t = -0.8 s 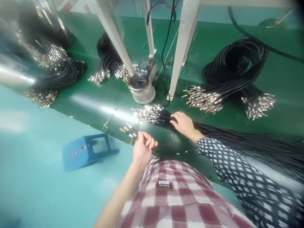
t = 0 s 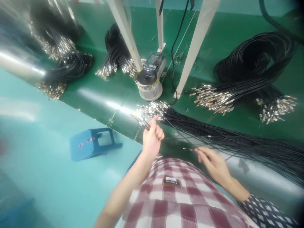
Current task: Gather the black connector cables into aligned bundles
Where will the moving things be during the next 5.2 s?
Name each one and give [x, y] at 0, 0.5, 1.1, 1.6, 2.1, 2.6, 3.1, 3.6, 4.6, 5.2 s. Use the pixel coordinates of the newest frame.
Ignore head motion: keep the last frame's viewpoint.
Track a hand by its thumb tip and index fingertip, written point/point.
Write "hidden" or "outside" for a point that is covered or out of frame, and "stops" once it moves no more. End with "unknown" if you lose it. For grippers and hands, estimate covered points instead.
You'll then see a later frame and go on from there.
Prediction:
bunch of black connector cables: [146, 126] [157, 130] [158, 137] [160, 140] [158, 139] [158, 140] [160, 143] [159, 146] [158, 137] [157, 138]
single black connector cable: [188, 141] [191, 153] [194, 147] [191, 138] [195, 146] [197, 151] [198, 149] [198, 149] [195, 145] [199, 146]
left hand: [155, 119]/[160, 117] [171, 127]/[172, 124] [176, 137]/[180, 141] [180, 142]/[178, 139] [179, 137]/[180, 136] [179, 140]/[179, 140] [181, 145]/[184, 139] [181, 143]/[182, 143] [176, 131]/[177, 132] [179, 132]/[177, 136]
right hand: [198, 152]/[195, 153] [202, 162]/[197, 161] [200, 144]/[195, 142] [176, 137]/[173, 138] [184, 142]/[180, 142] [185, 146]/[181, 154] [187, 145]/[190, 158] [183, 144]/[179, 146] [181, 139]/[177, 143] [187, 143]/[184, 144]

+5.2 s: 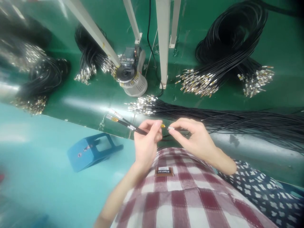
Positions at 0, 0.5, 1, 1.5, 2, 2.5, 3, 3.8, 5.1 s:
bunch of black connector cables: [139, 131] [140, 132] [140, 132] [139, 129] [138, 127] [148, 128] [131, 124] [128, 137] [135, 131]
single black connector cable: [181, 131] [178, 132] [178, 133] [178, 133] [177, 133] [164, 133] hidden hidden hidden
left hand: [160, 121]/[160, 126] [160, 122]/[160, 126] [162, 123]/[162, 126] [160, 120]/[162, 125] [158, 117]/[159, 122] [159, 122]/[166, 117] [138, 117]/[147, 131] [138, 130]/[143, 132] [151, 126]/[156, 126]
right hand: [171, 131]/[169, 132] [163, 129]/[166, 136] [163, 129]/[170, 135] [166, 127]/[168, 137] [168, 131]/[166, 135] [157, 127]/[155, 128] [172, 138]/[171, 138] [153, 121]/[155, 120] [170, 142]/[167, 140]

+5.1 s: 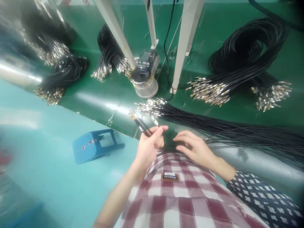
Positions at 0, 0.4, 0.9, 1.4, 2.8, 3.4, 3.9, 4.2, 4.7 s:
bunch of black connector cables: [146, 131] [148, 130] [141, 126] [144, 127] [153, 131] [146, 128] [151, 129] [149, 125] [142, 126]
single black connector cable: [171, 136] [164, 139] hidden hidden hidden hidden hidden hidden hidden
single black connector cable: hidden hidden hidden [189, 126] [194, 142] [186, 136] [177, 127] [166, 134] hidden
left hand: [163, 128]/[167, 128] [162, 128]/[167, 127] [148, 121]/[152, 137] [157, 123]/[160, 127] [171, 126]/[170, 129] [162, 123]/[162, 125] [165, 125]/[168, 119] [159, 120]/[169, 125] [148, 121]/[154, 130]
right hand: [177, 146]/[175, 144] [164, 140]/[164, 146] [174, 115]/[174, 115] [188, 127]/[188, 132] [190, 141]/[186, 140] [190, 141]/[187, 133] [178, 133]/[178, 142] [167, 137]/[166, 146] [173, 119]/[174, 119]

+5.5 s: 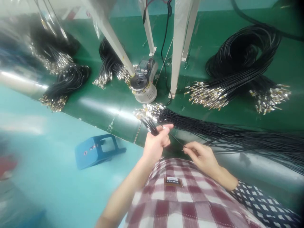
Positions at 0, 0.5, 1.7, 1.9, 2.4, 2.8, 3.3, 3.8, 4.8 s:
bunch of black connector cables: [153, 129] [148, 134] [145, 133] [139, 133] [140, 132] [143, 132] [155, 135] [149, 137] [149, 143]
single black connector cable: [181, 144] [184, 151] hidden hidden hidden hidden hidden hidden hidden
single black connector cable: hidden hidden hidden hidden [187, 124] [194, 126] [192, 141] [193, 147] [190, 149]
left hand: [171, 129]/[173, 128] [167, 130]/[169, 132] [156, 129]/[163, 134] [148, 127]/[150, 142] [153, 129]/[156, 130] [158, 129]/[161, 129] [176, 134]/[174, 127] [171, 135]/[168, 135] [170, 139]/[169, 144]
right hand: [185, 149]/[185, 150] [184, 154]/[186, 152] [171, 131]/[172, 136] [176, 118]/[177, 115] [189, 128]/[189, 128] [194, 131]/[193, 131] [195, 146]/[195, 149] [197, 152]/[196, 152] [178, 145]/[177, 150]

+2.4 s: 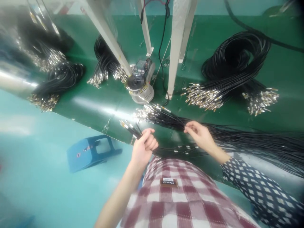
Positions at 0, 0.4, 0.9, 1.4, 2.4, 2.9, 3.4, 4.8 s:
bunch of black connector cables: [137, 134] [140, 133] [153, 136] [147, 139] [147, 145] [149, 147] [141, 140] [124, 141]
single black connector cable: [184, 125] [191, 127] [190, 143] [190, 148] [187, 150] [187, 152] [183, 147] hidden
left hand: [150, 130]/[154, 131] [156, 130]/[159, 130] [173, 136]/[171, 128] [168, 137]/[166, 137] [168, 141]/[167, 146] [172, 143]/[171, 147] [159, 133]/[156, 142] [131, 132]/[137, 149]
right hand: [186, 129]/[186, 129] [191, 132]/[190, 132] [193, 147]/[192, 151] [194, 153]/[193, 154] [176, 147]/[174, 152] [174, 147]/[176, 157] [198, 152]/[198, 150] [161, 119]/[166, 124]

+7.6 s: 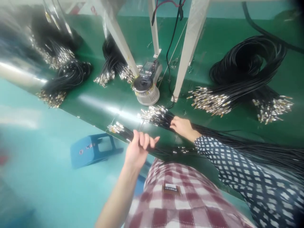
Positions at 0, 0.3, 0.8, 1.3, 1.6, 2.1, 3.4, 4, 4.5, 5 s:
bunch of black connector cables: [129, 136] [135, 137] [142, 133] [149, 138] [142, 139] [145, 142] [149, 136] [150, 138] [148, 137] [148, 135]
single black connector cable: hidden [179, 129] [190, 143] [184, 155] [175, 153] [175, 152] hidden hidden hidden hidden
left hand: [136, 129]/[142, 146] [145, 131]/[150, 139] [162, 130]/[163, 127] [167, 134]/[167, 140] [162, 135]/[163, 140] [163, 137]/[165, 137] [163, 134]/[164, 141] [169, 135]/[169, 133] [165, 132]/[168, 131] [165, 131]/[168, 127]
right hand: [171, 125]/[172, 126] [178, 129]/[179, 130] [194, 149]/[194, 150] [187, 161]/[188, 161] [178, 152]/[179, 155] [170, 149]/[171, 155] [179, 148]/[178, 156] [180, 153]/[181, 162] [172, 139]/[170, 143] [174, 142]/[175, 147]

